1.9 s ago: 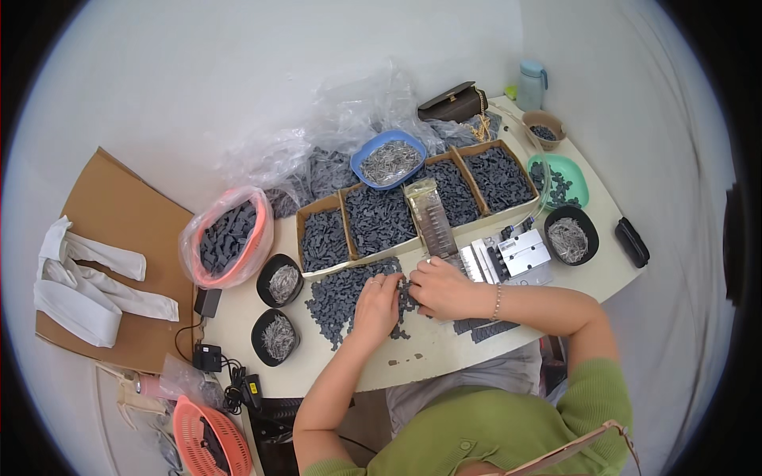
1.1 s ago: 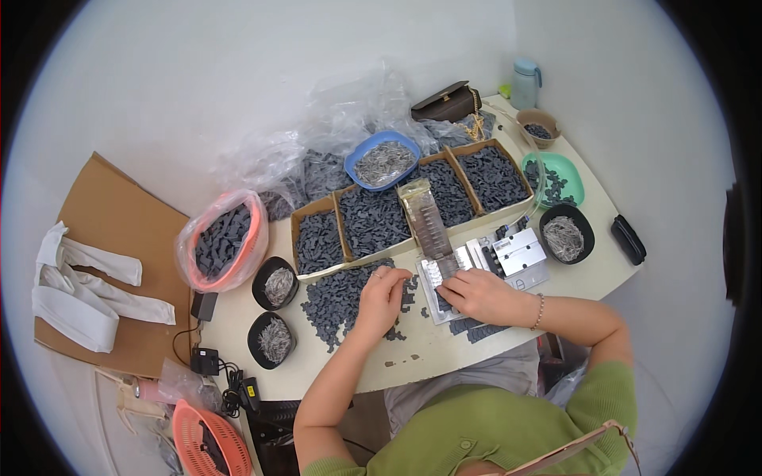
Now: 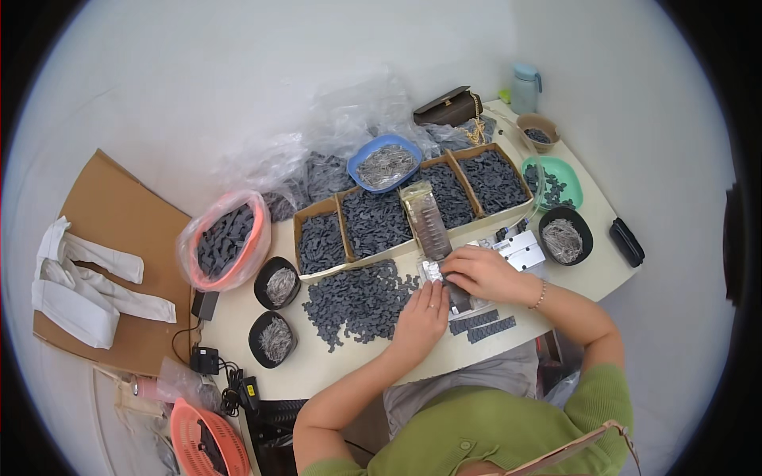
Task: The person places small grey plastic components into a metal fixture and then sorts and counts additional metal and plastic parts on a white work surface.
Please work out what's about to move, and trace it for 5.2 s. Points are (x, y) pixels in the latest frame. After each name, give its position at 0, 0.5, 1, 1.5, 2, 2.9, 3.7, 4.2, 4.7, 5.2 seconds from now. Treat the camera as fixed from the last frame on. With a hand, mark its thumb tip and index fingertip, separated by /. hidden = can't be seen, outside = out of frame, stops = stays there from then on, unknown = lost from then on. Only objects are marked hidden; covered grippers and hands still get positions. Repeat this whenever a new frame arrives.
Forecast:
left hand: (438, 309)/(444, 288) (391, 290)/(393, 279) (397, 272)/(397, 265) (425, 299)/(442, 279) (392, 280)/(392, 274) (425, 298)/(431, 279) (275, 335)/(271, 334) (269, 343)/(266, 340) stops
right hand: (451, 280)/(445, 272) (413, 274)/(408, 272) (452, 298)/(443, 288) (554, 178)/(549, 172) (550, 190)/(548, 186) (451, 268)/(449, 262) (557, 245)/(557, 237) (547, 240)/(548, 236) (471, 311)/(467, 301) (454, 285)/(439, 268)

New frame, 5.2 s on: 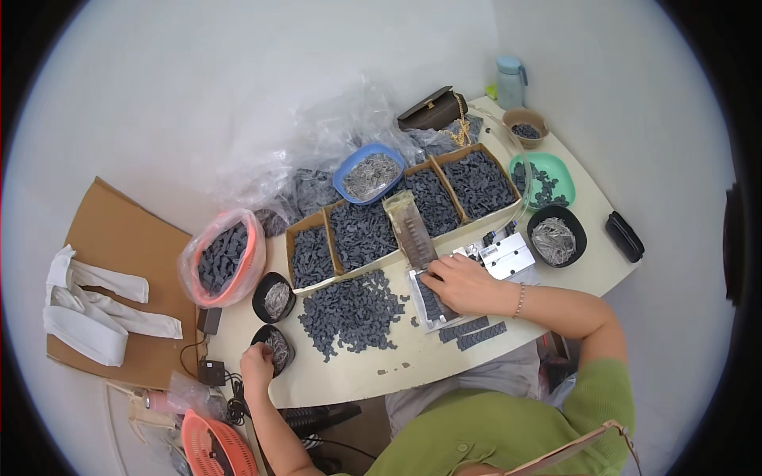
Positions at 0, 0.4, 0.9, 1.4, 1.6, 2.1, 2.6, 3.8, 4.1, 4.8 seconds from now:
left hand: (269, 355)/(268, 353) (335, 327)/(332, 319) (425, 306)/(422, 296) (286, 301)/(283, 300) (285, 303)/(281, 301) (272, 308)/(266, 307) (432, 301)/(426, 297) (448, 319)/(426, 278) (457, 326)/(433, 284) (434, 331)/(444, 291)
right hand: (444, 292)/(428, 276) (450, 281)/(435, 270) (473, 318)/(456, 306) (409, 204)/(407, 200) (381, 190)/(379, 186) (381, 185)/(385, 178) (389, 182)/(393, 182) (454, 297)/(442, 276) (453, 296)/(440, 274) (459, 299)/(443, 276)

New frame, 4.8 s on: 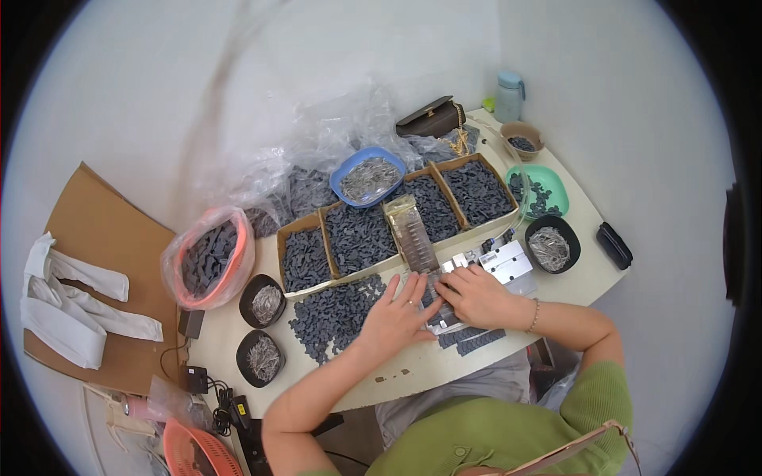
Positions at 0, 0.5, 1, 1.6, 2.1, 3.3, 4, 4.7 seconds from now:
hinged fixture cover with taped end: (410, 233) (410, 233) (410, 233) (410, 233) (410, 233) (443, 291) (438, 296) (411, 234)
left hand: (430, 337)/(442, 297) (406, 328)/(441, 299) (410, 316)/(424, 283) (419, 334)/(417, 301) (435, 335)/(429, 301) (397, 325)/(381, 294) (412, 335)/(408, 309) (429, 327)/(428, 320)
right hand: (456, 305)/(441, 282) (457, 303)/(438, 283) (454, 298)/(436, 275) (457, 301)/(439, 289) (457, 309)/(442, 295) (441, 299)/(434, 287) (456, 329)/(447, 322) (488, 210)/(482, 202)

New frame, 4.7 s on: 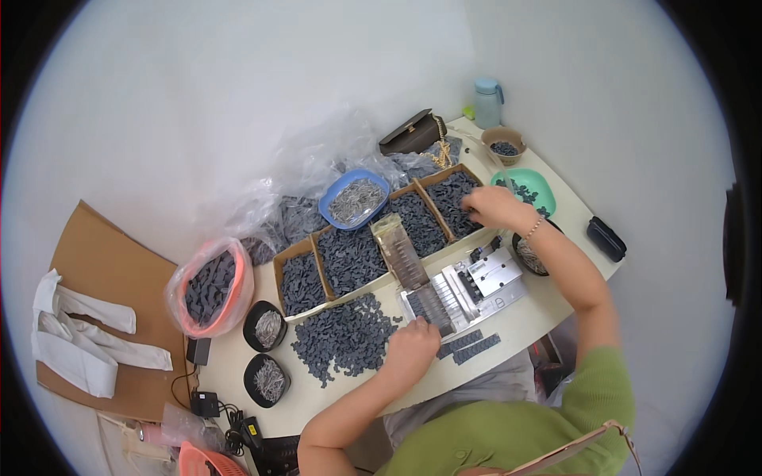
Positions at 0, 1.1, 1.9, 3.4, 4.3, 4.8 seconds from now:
left hand: (426, 339)/(424, 333) (303, 286)/(304, 275) (430, 339)/(425, 337) (425, 346)/(430, 325) (383, 328)/(383, 320) (408, 329)/(411, 320)
right hand: (476, 219)/(470, 212) (439, 290)/(428, 279) (437, 321)/(438, 314) (428, 280)/(424, 277) (430, 335)/(425, 320) (407, 302)/(405, 299)

